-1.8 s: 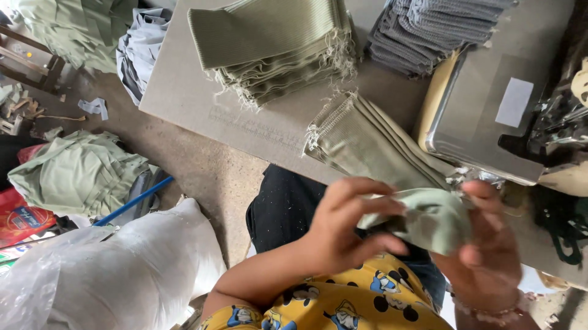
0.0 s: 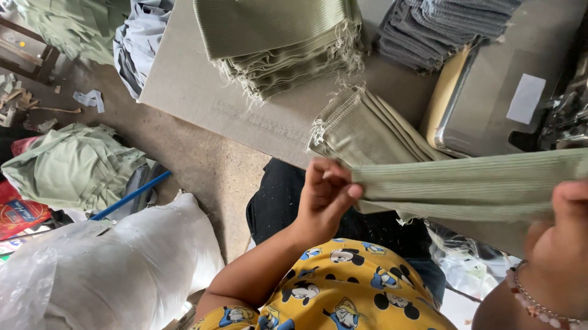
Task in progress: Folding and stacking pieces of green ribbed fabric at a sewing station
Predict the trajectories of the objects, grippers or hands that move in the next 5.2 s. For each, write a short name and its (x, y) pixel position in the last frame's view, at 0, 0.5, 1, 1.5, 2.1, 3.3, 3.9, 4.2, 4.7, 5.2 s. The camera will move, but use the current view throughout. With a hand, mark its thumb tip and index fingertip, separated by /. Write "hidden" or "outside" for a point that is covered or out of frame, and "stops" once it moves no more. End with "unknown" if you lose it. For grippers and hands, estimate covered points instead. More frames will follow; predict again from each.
green ribbed fabric piece: (464, 187) (456, 183) (414, 146) (267, 12) (279, 23) stops
green ribbed fabric piece: (363, 139) (363, 139) (363, 139) (363, 139) (396, 159) (410, 183) (416, 194) (394, 202) (399, 201) (432, 224)
left hand: (356, 191)/(348, 182) (362, 204)/(365, 167) (333, 177)/(314, 132) (229, 16)/outside (382, 164)/(371, 151) (381, 178)/(380, 168) (338, 191)/(344, 190) (329, 194)/(339, 191) (341, 193)/(356, 189) (354, 179)/(378, 192)
right hand: (567, 202)/(532, 201) (540, 193)/(537, 175) (481, 154)/(485, 136) (343, 3)/(349, 10) (398, 197)/(403, 185) (439, 185)/(444, 171) (477, 180)/(493, 161) (444, 185)/(453, 181) (434, 196)/(444, 187) (533, 249)/(497, 187)

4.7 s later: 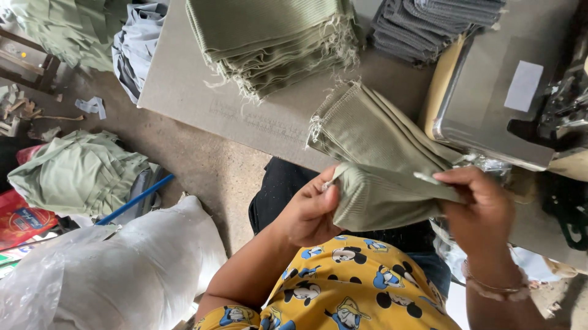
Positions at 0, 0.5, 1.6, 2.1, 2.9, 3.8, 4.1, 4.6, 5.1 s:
green ribbed fabric piece: (390, 196) (422, 216) (415, 216) (420, 213) (409, 205) (374, 251) (357, 238) (389, 183) (406, 175)
left hand: (335, 191)/(350, 186) (350, 175)/(375, 187) (330, 183)/(363, 140) (403, 243)/(401, 212) (396, 213)/(389, 203) (379, 244)/(381, 239) (363, 231)/(362, 226) (316, 174)/(301, 156) (315, 167)/(331, 174)
right hand: (431, 189)/(441, 180) (528, 239)/(491, 178) (522, 218)/(490, 211) (424, 235)/(429, 176) (473, 202)/(503, 164) (419, 219)/(405, 174) (400, 246)/(383, 204) (469, 172)/(502, 150) (490, 175)/(498, 168)

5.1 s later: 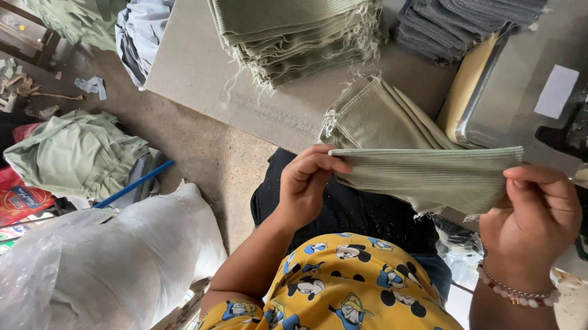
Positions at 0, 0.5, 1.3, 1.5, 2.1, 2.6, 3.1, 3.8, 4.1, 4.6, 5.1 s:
green ribbed fabric piece: (423, 176) (455, 170) outside (285, 2) stops
green ribbed fabric piece: (379, 124) (379, 124) (379, 124) (379, 124) (418, 152) (430, 175) (422, 187) (411, 217) (442, 218) (458, 231) (464, 224)
left hand: (329, 163)/(346, 171) (363, 197)/(365, 151) (231, 7)/outside (324, 87)/(327, 102) (408, 155)/(385, 151) (412, 155)/(403, 151) (357, 187)/(383, 172) (349, 169)/(351, 188) (381, 179)/(381, 196) (385, 187)/(381, 197) (378, 212)/(401, 193)
right hand: (508, 182)/(517, 175) (541, 188)/(542, 169) outside (406, 60)/(403, 38) (410, 186)/(431, 162) (404, 203)/(427, 206) (454, 188)/(461, 182) (454, 242)/(451, 229) (514, 252)/(498, 182) (543, 245)/(507, 151) (545, 227)/(529, 171)

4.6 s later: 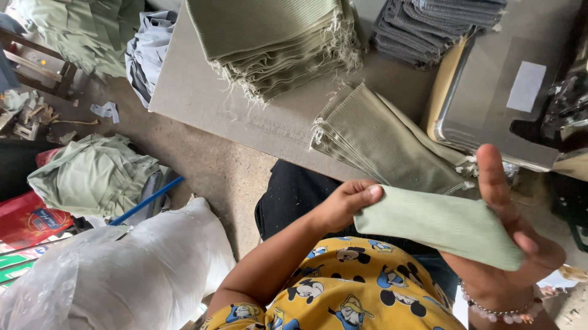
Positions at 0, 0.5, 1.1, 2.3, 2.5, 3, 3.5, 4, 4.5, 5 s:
green ribbed fabric piece: (436, 225) (445, 218) (457, 224) (438, 229) (432, 229) (437, 216) (442, 168) (427, 145) (265, 10) (267, 18)
left hand: (377, 188)/(374, 199) (363, 212)/(385, 192) (365, 253)/(408, 201) (421, 236)/(404, 217) (422, 230)/(419, 200) (412, 209)/(412, 202) (334, 169)/(319, 159) (323, 170)/(323, 147) (216, 29)/outside (379, 155)/(369, 143)
right hand: (516, 234)/(481, 145) (532, 218)/(512, 164) (541, 220)/(535, 192) (445, 242)/(464, 153) (445, 236)/(449, 154) (431, 227)/(478, 163) (549, 189)/(522, 170) (516, 151)/(511, 139) unknown

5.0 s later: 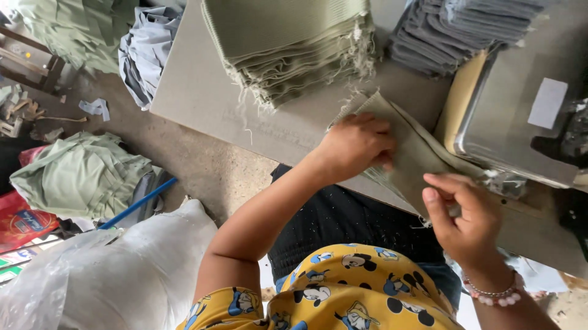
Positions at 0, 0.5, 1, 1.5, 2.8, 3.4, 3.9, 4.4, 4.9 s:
green ribbed fabric piece: (409, 160) (414, 168) (426, 187) (419, 206) (429, 224) (431, 231) (437, 228) (435, 227) (430, 223)
left hand: (390, 165)/(380, 153) (405, 172)/(397, 170) (434, 218)/(420, 199) (389, 218)/(390, 209) (355, 185)/(368, 206) (344, 242)/(374, 216) (341, 227)/(357, 142) (371, 220)/(382, 152) (344, 200)/(362, 149)
right hand: (428, 190)/(428, 179) (400, 196)/(406, 189) (441, 193)/(450, 174) (438, 187)/(452, 184) (510, 254)/(491, 211) (523, 221)/(510, 176) (544, 221)/(494, 171) (523, 218)/(472, 178) (538, 227)/(487, 180)

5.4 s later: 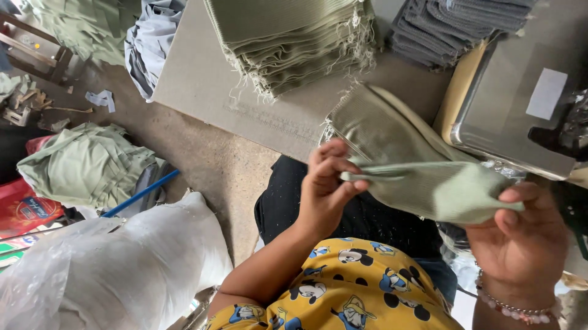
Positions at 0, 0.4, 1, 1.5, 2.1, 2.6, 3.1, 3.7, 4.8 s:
green ribbed fabric piece: (436, 190) (431, 190) (441, 178) (325, 45) (288, 10) stops
green ribbed fabric piece: (390, 133) (390, 133) (390, 133) (390, 133) (390, 133) (407, 155) (396, 158) (395, 181) (443, 212)
left hand: (364, 187)/(356, 178) (342, 168)/(329, 151) (346, 208)/(354, 157) (236, 71)/(241, 47) (256, 31)/(249, 3) (391, 148)/(379, 139) (393, 130)/(380, 130) (344, 188)/(360, 169) (339, 197)/(373, 187)
right hand: (503, 217)/(510, 195) (527, 199)/(530, 198) (511, 228)/(541, 162) (430, 41)/(428, 30) (369, 10)/(369, 8) (418, 180)/(421, 166) (384, 199)/(394, 196) (443, 175)/(447, 172) (550, 214)/(508, 181)

